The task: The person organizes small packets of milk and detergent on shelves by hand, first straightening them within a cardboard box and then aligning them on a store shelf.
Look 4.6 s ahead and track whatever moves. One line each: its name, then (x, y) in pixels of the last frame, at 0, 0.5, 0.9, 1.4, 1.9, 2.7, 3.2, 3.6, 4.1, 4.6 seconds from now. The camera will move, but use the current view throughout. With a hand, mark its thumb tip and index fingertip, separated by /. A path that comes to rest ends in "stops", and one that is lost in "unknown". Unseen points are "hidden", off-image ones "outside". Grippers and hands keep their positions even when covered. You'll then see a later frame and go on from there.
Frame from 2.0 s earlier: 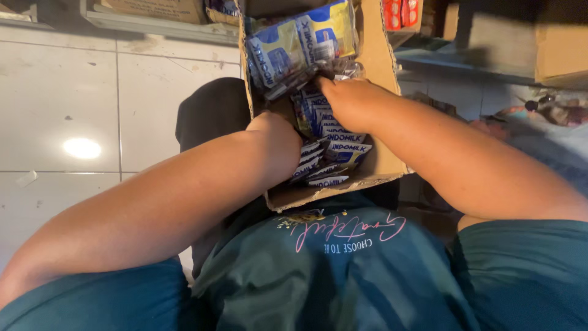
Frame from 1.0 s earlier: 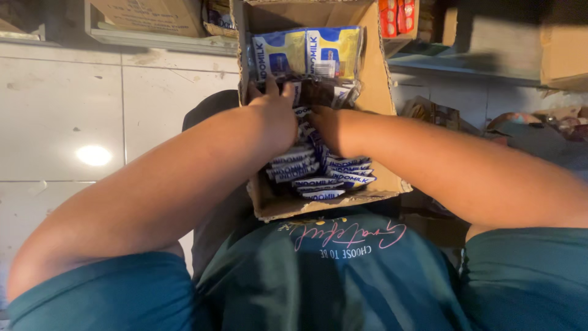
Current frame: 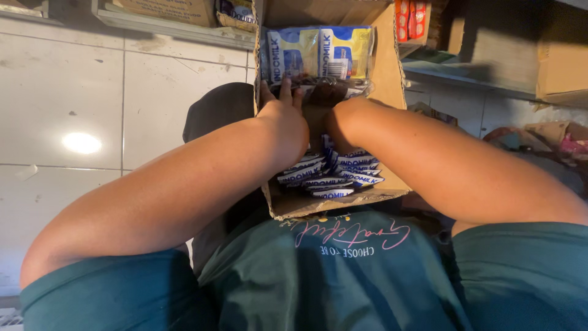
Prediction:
bunch of brown Indomilk sachets: (305, 171) (305, 171) (305, 171) (308, 152) (304, 152) (307, 150) (308, 150) (301, 142) (301, 142) (282, 127)
bunch of blue-yellow Indomilk sachets: (353, 164) (353, 162) (351, 156) (346, 149) (346, 148) (344, 142) (346, 146) (345, 144) (334, 128) (333, 119)
left hand: (281, 159)/(298, 127) (284, 134)/(293, 108) (285, 120)/(287, 96) (286, 122)/(290, 103) (285, 123)/(291, 110) (289, 113)/(298, 90) (285, 124)/(287, 113) (293, 111)/(296, 94) (253, 96)/(247, 56) (250, 108)/(245, 45)
right hand: (345, 147)/(333, 142) (346, 151)/(313, 140) (349, 117)/(327, 110) (337, 120)/(327, 113) (347, 125)/(324, 117) (352, 92)/(335, 80) (338, 100)/(327, 95) (332, 82)/(331, 72) (313, 173)/(316, 143) (306, 155)/(295, 140)

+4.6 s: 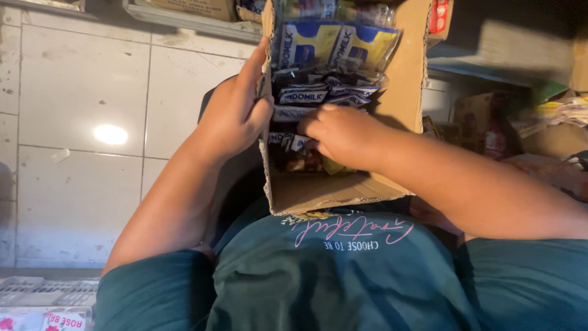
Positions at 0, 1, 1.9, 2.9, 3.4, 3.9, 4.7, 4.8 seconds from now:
bunch of brown Indomilk sachets: (296, 124) (295, 128) (295, 128) (295, 128) (295, 128) (290, 127) (288, 134) (289, 134)
bunch of blue-yellow Indomilk sachets: (347, 115) (340, 122) (341, 121) (346, 117) (344, 117) (329, 125) stops
left hand: (263, 102)/(259, 37) (259, 107)/(253, 43) (264, 111)/(254, 44) (262, 109)/(256, 46) (264, 109)/(257, 44) (261, 109)/(253, 45) stops
right hand: (318, 150)/(308, 135) (350, 165)/(350, 130) (356, 158)/(343, 119) (352, 141)/(345, 127) (352, 151)/(335, 125) (314, 169)/(306, 152) (302, 131)/(302, 123) (302, 129)/(301, 122)

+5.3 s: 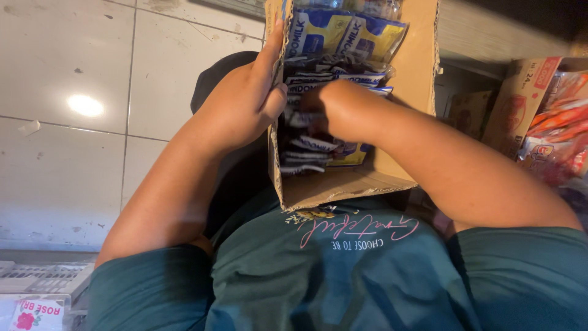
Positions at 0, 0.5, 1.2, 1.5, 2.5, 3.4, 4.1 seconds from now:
bunch of blue-yellow Indomilk sachets: (356, 120) (356, 120) (356, 120) (356, 120) (365, 122) (371, 121) (366, 120)
right hand: (314, 132)/(303, 111) (316, 127)/(298, 96) (314, 108)/(303, 96) (323, 101)/(307, 82) (358, 100)/(349, 94) (382, 95)/(378, 78) (366, 126)/(360, 124)

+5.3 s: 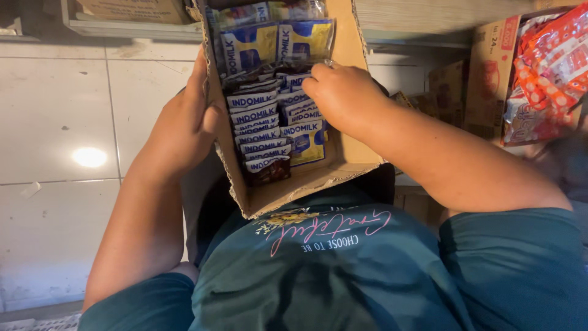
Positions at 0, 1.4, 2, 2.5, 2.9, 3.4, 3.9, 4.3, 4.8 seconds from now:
right hand: (324, 95)/(318, 92) (325, 78)/(324, 78) (319, 134)/(317, 131) (312, 142)/(301, 129) (323, 159)/(319, 157) (320, 141)/(318, 134) (328, 105)/(330, 101) (325, 99)/(322, 94) (327, 105)/(323, 94)

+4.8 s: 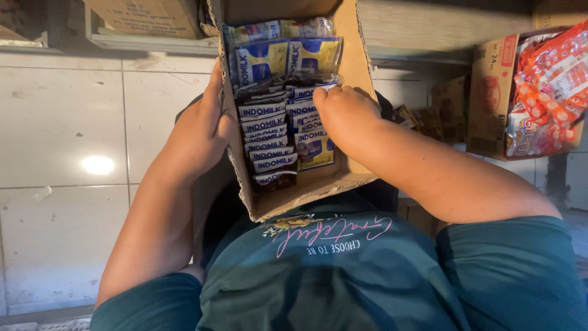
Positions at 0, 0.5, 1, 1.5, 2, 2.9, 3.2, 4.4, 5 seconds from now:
right hand: (332, 112)/(328, 101) (333, 109)/(328, 98) (307, 146)/(304, 140) (311, 150)/(309, 142) (326, 157)/(324, 155) (328, 124)/(310, 109) (331, 120)/(303, 100) (329, 161)/(318, 162) (296, 161)/(278, 160)

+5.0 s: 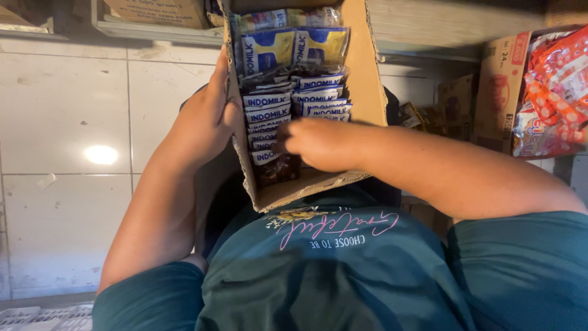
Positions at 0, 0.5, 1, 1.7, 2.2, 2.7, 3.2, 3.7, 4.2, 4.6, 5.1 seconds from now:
open Indomilk cardboard box: (306, 98) (306, 98) (306, 98) (306, 98) (295, 104) (299, 113) (296, 101) (267, 84) (396, 32) outside outside
bunch of blue-yellow Indomilk sachets: (322, 116) (319, 121) (321, 119) (326, 115) (322, 129) stops
left hand: (229, 107)/(221, 46) (230, 107)/(222, 46) (229, 107)/(220, 45) (231, 108)/(221, 46) (216, 117)/(207, 64) (224, 110)/(214, 56) (140, 92)/outside (101, 29)/outside outside unknown
right hand: (301, 153)/(282, 152) (346, 117)/(326, 86) (328, 132)/(299, 99) (322, 157)/(323, 149) (372, 114)/(388, 68) (372, 136)/(362, 122) (415, 153)/(402, 131) (373, 148)/(376, 128) (465, 109)/(471, 69) unknown

